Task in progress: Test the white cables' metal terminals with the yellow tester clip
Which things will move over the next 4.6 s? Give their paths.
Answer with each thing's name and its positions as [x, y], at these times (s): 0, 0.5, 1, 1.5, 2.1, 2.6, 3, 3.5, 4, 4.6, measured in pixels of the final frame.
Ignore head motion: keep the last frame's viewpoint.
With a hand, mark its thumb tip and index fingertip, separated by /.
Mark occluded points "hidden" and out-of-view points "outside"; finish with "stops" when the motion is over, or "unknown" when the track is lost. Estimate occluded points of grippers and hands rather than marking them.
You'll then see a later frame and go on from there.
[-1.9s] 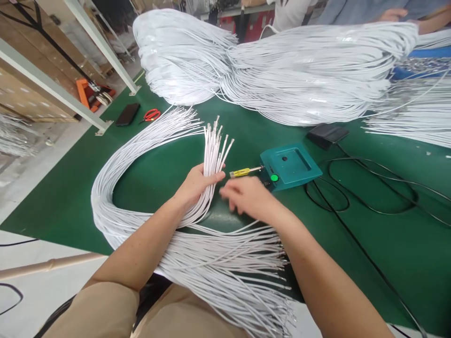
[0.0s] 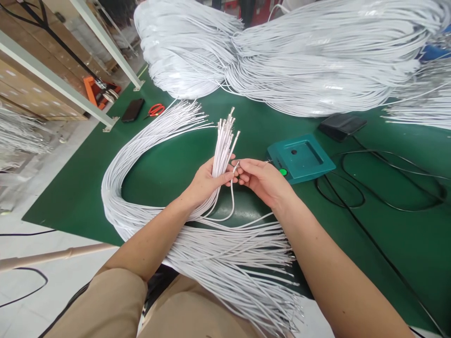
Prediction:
yellow tester clip: hidden hidden [243, 168] [242, 168] [248, 152] stops
left hand: [237, 173]/[234, 159] [238, 175]/[237, 164] [236, 175]/[235, 164] [237, 178]/[236, 167] [232, 172]/[230, 160] [238, 174]/[238, 168] [240, 180]/[237, 170] [237, 174]/[228, 173] [243, 178]/[234, 175] [238, 175]/[228, 171]
right hand: [238, 160]/[235, 165] [239, 167]/[237, 174] [258, 166]/[252, 166] [258, 164]/[253, 167] [266, 160]/[275, 140] [272, 167]/[280, 136] [239, 161]/[242, 164] [239, 162]/[237, 165] [241, 154]/[237, 167] [241, 157]/[236, 164]

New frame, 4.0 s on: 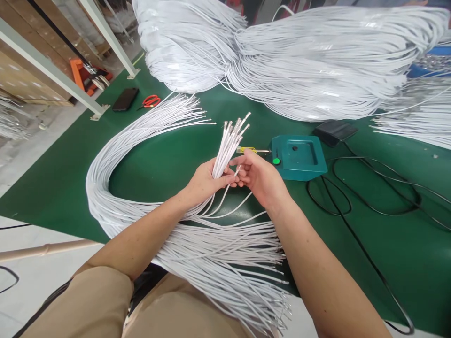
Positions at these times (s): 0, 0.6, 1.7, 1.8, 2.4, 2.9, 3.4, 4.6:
yellow tester clip: [247, 149] [247, 149] [247, 149] [247, 149] [245, 150] [241, 163] stops
left hand: [240, 177]/[230, 173] [234, 174]/[224, 169] [233, 175]/[234, 161] [232, 173]/[234, 160] [232, 167]/[231, 154] [234, 170]/[231, 157] [236, 173]/[232, 161] [234, 178]/[227, 170]
right hand: [240, 152]/[234, 165] [239, 155]/[234, 162] [234, 165]/[235, 170] [236, 164]/[234, 172] [254, 153]/[254, 150] [254, 161]/[251, 163] [260, 152]/[260, 143] [243, 150]/[247, 150]

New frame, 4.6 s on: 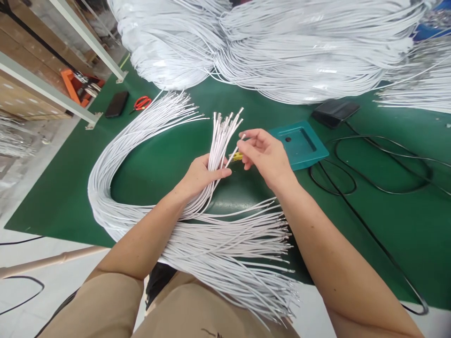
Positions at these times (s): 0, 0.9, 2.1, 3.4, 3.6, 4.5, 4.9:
bunch of white cables: [215, 163] [212, 162] [210, 159] [218, 161] [213, 158] [212, 161] [205, 157]
left hand: [231, 172]/[224, 165] [234, 167]/[222, 165] [228, 164]/[226, 149] [232, 166]/[229, 157] [230, 164]/[226, 154] [228, 162]/[225, 161] [224, 160]/[217, 156]
right hand: [235, 142]/[240, 141] [230, 142]/[228, 158] [231, 155]/[229, 163] [258, 142]/[258, 133] [267, 137]/[272, 123] [231, 149]/[236, 158] [223, 162]/[227, 168]

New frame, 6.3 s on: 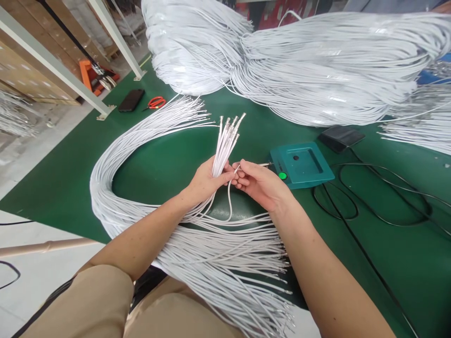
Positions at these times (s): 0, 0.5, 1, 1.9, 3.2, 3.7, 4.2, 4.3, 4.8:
left hand: [237, 174]/[228, 169] [238, 173]/[237, 158] [237, 175]/[235, 163] [236, 177]/[233, 165] [232, 167]/[227, 163] [238, 176]/[229, 168] [239, 177]/[232, 170] [241, 178]/[234, 170] [236, 174]/[228, 169]
right hand: [240, 158]/[242, 173] [237, 165]/[235, 170] [257, 165]/[251, 165] [271, 156]/[278, 142] [230, 175]/[234, 181] [234, 164]/[236, 168] [237, 165]/[234, 162] stops

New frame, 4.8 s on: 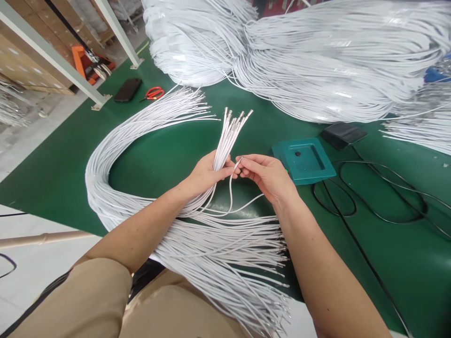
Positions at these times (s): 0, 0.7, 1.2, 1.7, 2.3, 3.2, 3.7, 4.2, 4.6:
left hand: [237, 169]/[229, 164] [238, 170]/[229, 163] [237, 170]/[239, 159] [238, 171]/[235, 162] [236, 171]/[234, 162] [238, 169]/[235, 166] [237, 166]/[225, 160] [240, 172]/[228, 163] [243, 174]/[231, 166]
right hand: [239, 159]/[237, 159] [236, 162]/[236, 167] [249, 161]/[248, 158] [262, 159]/[255, 163] [274, 152]/[280, 137] [242, 161]/[242, 170] [236, 164]/[237, 170] [237, 162]/[237, 166] [237, 152]/[240, 169]

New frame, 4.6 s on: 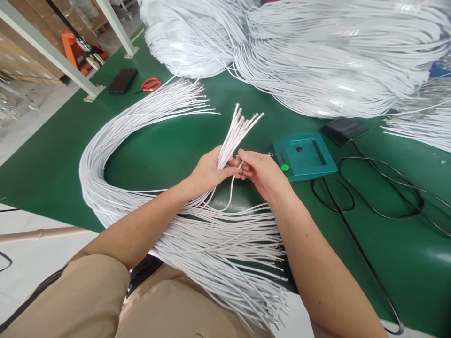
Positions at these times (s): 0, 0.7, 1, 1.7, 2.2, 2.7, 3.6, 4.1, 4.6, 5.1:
bunch of white cables: [223, 161] [223, 159] [222, 156] [223, 156] [222, 156] [219, 152] [219, 157] stops
left hand: [244, 169]/[232, 161] [240, 165]/[240, 152] [238, 164]/[237, 155] [238, 166]/[235, 156] [237, 165]/[235, 156] [234, 153]/[232, 150] [239, 165]/[229, 158] [240, 162]/[230, 158] [243, 167]/[233, 163] [239, 163]/[231, 160]
right hand: [238, 146]/[241, 164] [239, 155]/[237, 160] [243, 157]/[240, 164] [262, 154]/[255, 159] [277, 145]/[283, 131] [222, 201]/[228, 209] [238, 151]/[240, 152] [241, 151]/[241, 156] [242, 145]/[242, 162] [246, 147]/[239, 153]

